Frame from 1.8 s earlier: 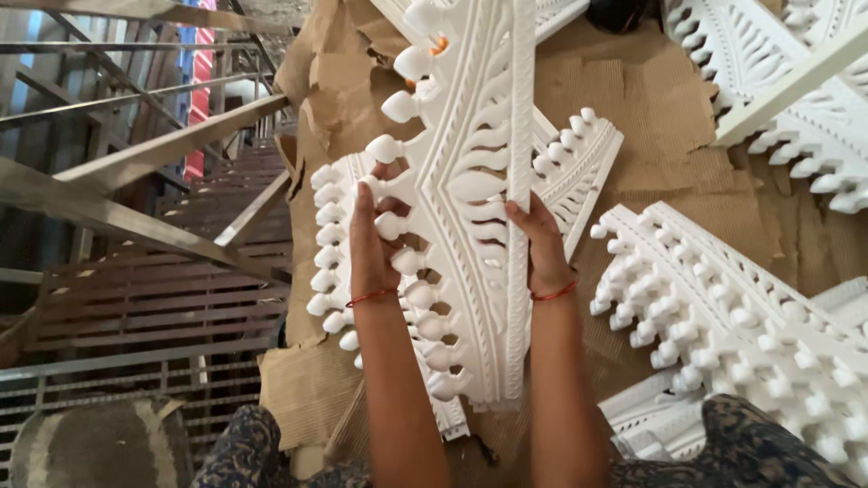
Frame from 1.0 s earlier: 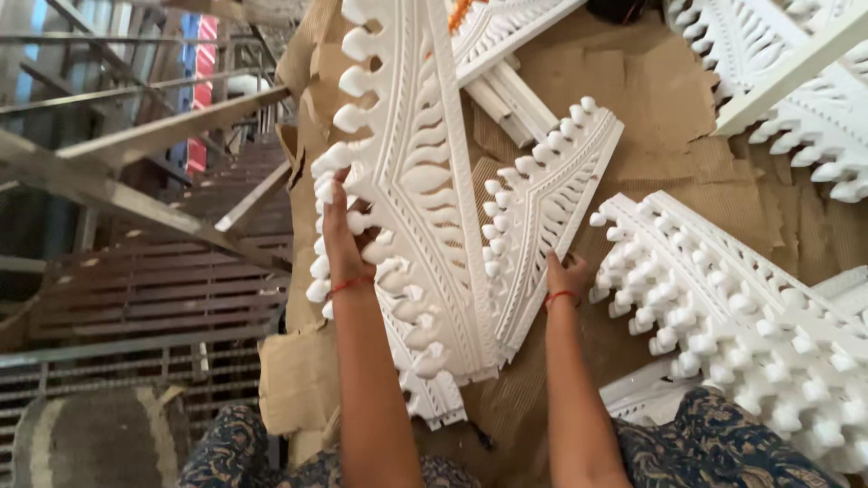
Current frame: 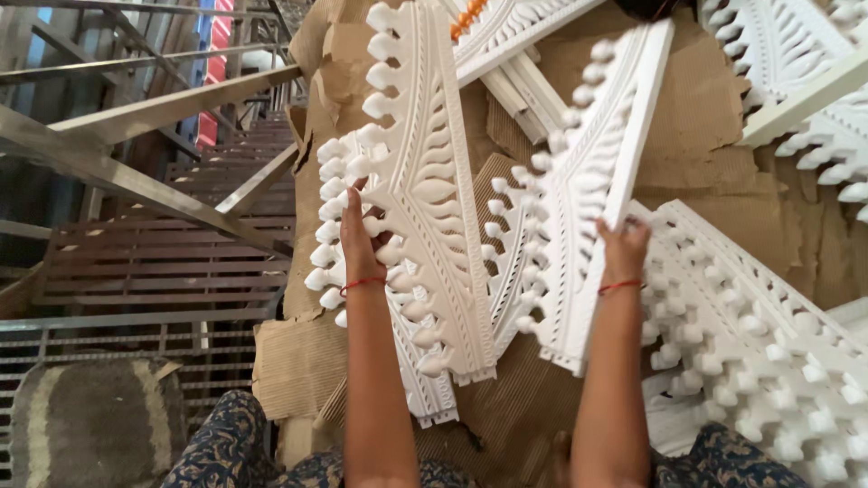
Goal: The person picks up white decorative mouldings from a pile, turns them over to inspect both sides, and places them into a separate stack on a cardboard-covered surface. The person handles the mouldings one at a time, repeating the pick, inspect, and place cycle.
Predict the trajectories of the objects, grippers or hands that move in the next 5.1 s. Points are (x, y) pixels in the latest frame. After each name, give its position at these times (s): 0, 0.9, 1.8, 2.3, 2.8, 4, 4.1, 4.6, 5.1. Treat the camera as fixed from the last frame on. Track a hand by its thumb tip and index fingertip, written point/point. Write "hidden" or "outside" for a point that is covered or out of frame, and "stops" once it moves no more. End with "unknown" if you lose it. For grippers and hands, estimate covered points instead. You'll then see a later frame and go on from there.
white carved moulding: (583, 187) (419, 169) (413, 200) (376, 250) (369, 253) (369, 266) stops
left hand: (362, 185)/(382, 180) (370, 188)/(387, 182) (352, 189)/(366, 182) (326, 236)/(328, 248) (292, 237)/(308, 261) (300, 252)/(312, 275) (298, 253)/(309, 274) (290, 256)/(306, 272) (338, 225)/(304, 216)
right hand: (598, 212)/(626, 207) (483, 212)/(496, 182) (466, 248)/(472, 212) (423, 278)/(425, 244) (423, 288)/(424, 255) (408, 281)/(411, 279) (407, 274)/(412, 279) (400, 276)/(413, 279) (553, 249)/(589, 247)

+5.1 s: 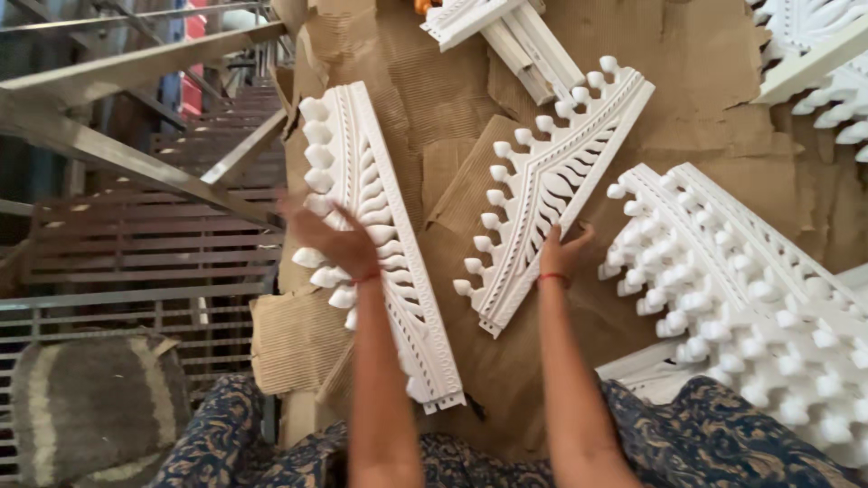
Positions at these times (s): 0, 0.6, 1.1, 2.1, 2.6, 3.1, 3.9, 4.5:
white carved moulding: (549, 179) (548, 180) (609, 177) (365, 235) stops
white carved moulding: hidden hidden hidden hidden hidden (748, 279) (727, 282) (713, 262)
left hand: (332, 195)/(295, 185) (503, 222)/(476, 200) (561, 265)/(558, 228) (300, 249)/(292, 248) (304, 255)/(293, 256) (324, 234)/(287, 218) (333, 205)/(321, 193) (385, 197)/(383, 187)
right hand: (557, 216)/(594, 214) (578, 190)/(581, 195) (617, 190)/(594, 187) (398, 227)/(414, 217) (395, 231)/(412, 208) (451, 192)/(471, 172) (721, 215)/(749, 253) (680, 220)/(709, 225)

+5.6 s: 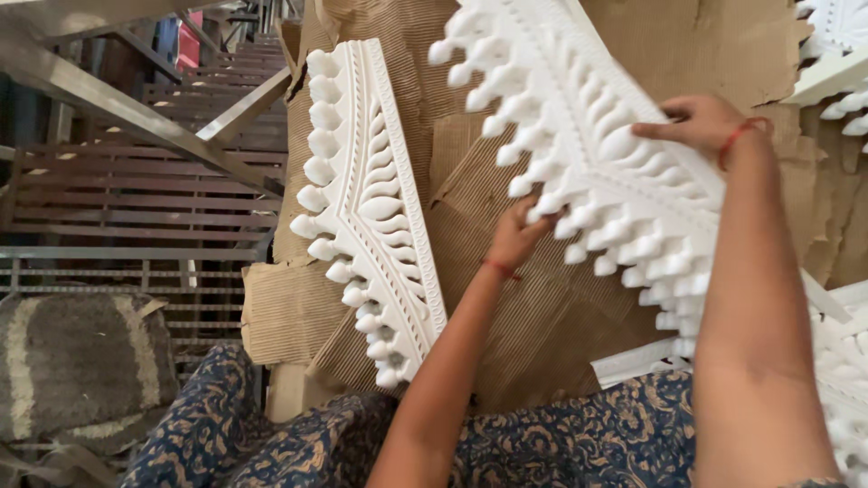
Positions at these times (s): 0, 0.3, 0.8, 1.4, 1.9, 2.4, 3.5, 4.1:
white carved moulding: (608, 149) (673, 124) (618, 87) (377, 201) (365, 209) stops
white carved moulding: hidden (590, 155) (562, 153) stops
left hand: (562, 210)/(560, 185) (577, 169)/(547, 139) (507, 163)/(506, 145) (306, 208)/(301, 209) (302, 224)/(293, 218) (303, 231)/(287, 217) (303, 225)/(285, 228) (321, 205)/(247, 196)
right hand: (636, 131)/(645, 115) (698, 104)/(730, 94) (645, 56)/(671, 53) (414, 187)/(417, 170) (399, 192)/(414, 172) (406, 185)/(417, 173) (400, 211)/(413, 192) (461, 169)/(476, 162)

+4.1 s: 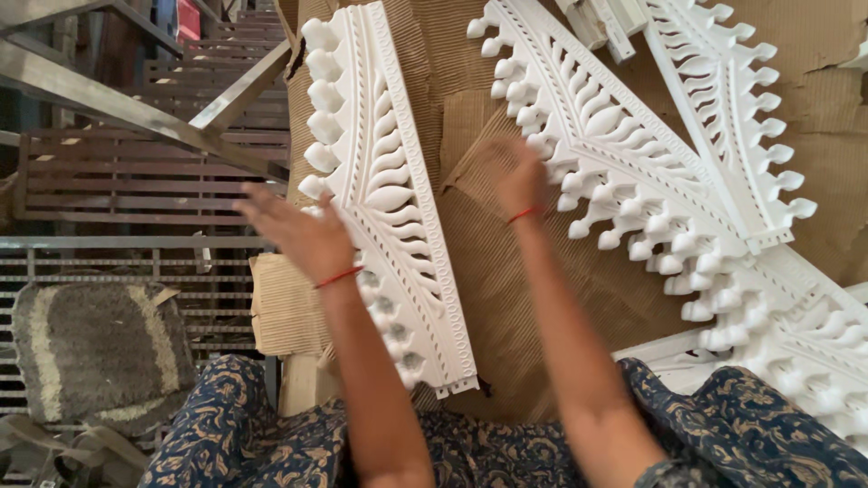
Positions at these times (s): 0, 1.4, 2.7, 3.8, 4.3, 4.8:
white carved moulding: (709, 75) (709, 75) (709, 75) (794, 66) (533, 108) (382, 174)
white carved moulding: (597, 129) (396, 192) (370, 208) (361, 220) (361, 220) hidden
left hand: (329, 193)/(250, 187) (310, 181)/(308, 191) (309, 213)/(296, 206) (287, 186)/(245, 196) (232, 197)/(288, 85) (289, 189)/(289, 201)
right hand: (481, 149)/(496, 141) (464, 172)/(458, 181) (420, 201)/(434, 184) (773, 107)/(797, 106) (581, 171)/(572, 131) (453, 230)/(461, 226)

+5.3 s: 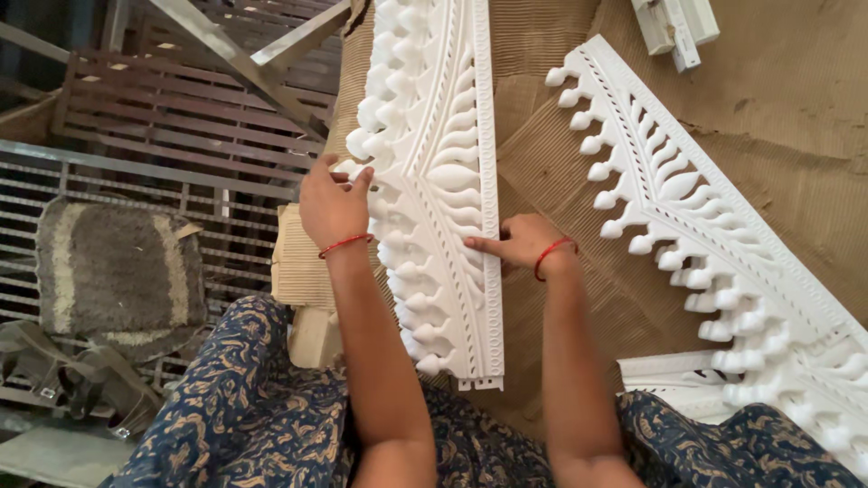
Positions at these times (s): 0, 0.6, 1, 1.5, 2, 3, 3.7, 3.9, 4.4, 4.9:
white carved moulding: (437, 176) (420, 168) (418, 165) (418, 165) (418, 165) hidden hidden hidden hidden hidden
white carved moulding: (667, 192) (667, 192) (667, 192) (658, 203) (660, 199) (420, 164) (422, 167) (412, 163) stops
left hand: (370, 171)/(337, 160) (344, 162)/(338, 151) (344, 151)/(315, 144) (342, 142)/(342, 143) (334, 158)/(345, 146) (333, 164)/(344, 154) (343, 153)/(333, 142) (355, 145)/(314, 113) (609, 206)/(610, 165) (652, 311)/(647, 303)
right hand: (470, 243)/(497, 252) (446, 235)/(478, 231) (670, 152)/(746, 132) (645, 175)/(683, 154) (741, 92)/(740, 76) (451, 125)/(469, 119) (454, 151)/(485, 121) (487, 167)/(504, 126) (778, 268)/(813, 220) (784, 307)/(800, 314)

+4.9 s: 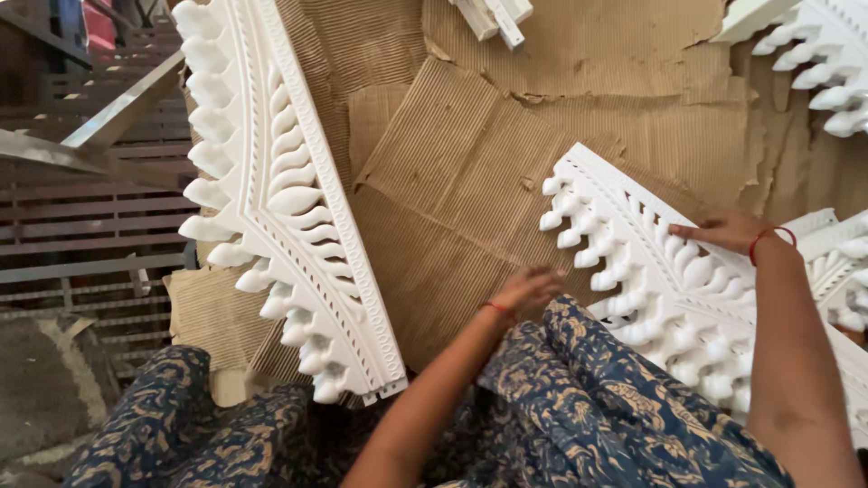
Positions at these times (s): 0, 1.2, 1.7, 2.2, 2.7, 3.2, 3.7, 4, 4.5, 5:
bunch of white carved mouldings: (689, 278) (343, 159) (345, 156) (342, 178) (353, 150) (326, 153) (355, 142) (336, 158) (382, 130) (451, 162)
left hand: (560, 271)/(559, 263) (339, 184)/(330, 152) (300, 215)/(290, 194) (269, 208)/(273, 194) (312, 202)/(323, 169) (303, 205)/(315, 166) (348, 212)/(336, 166) (368, 231)/(326, 148) (306, 147)/(309, 127) (328, 155)/(281, 144)

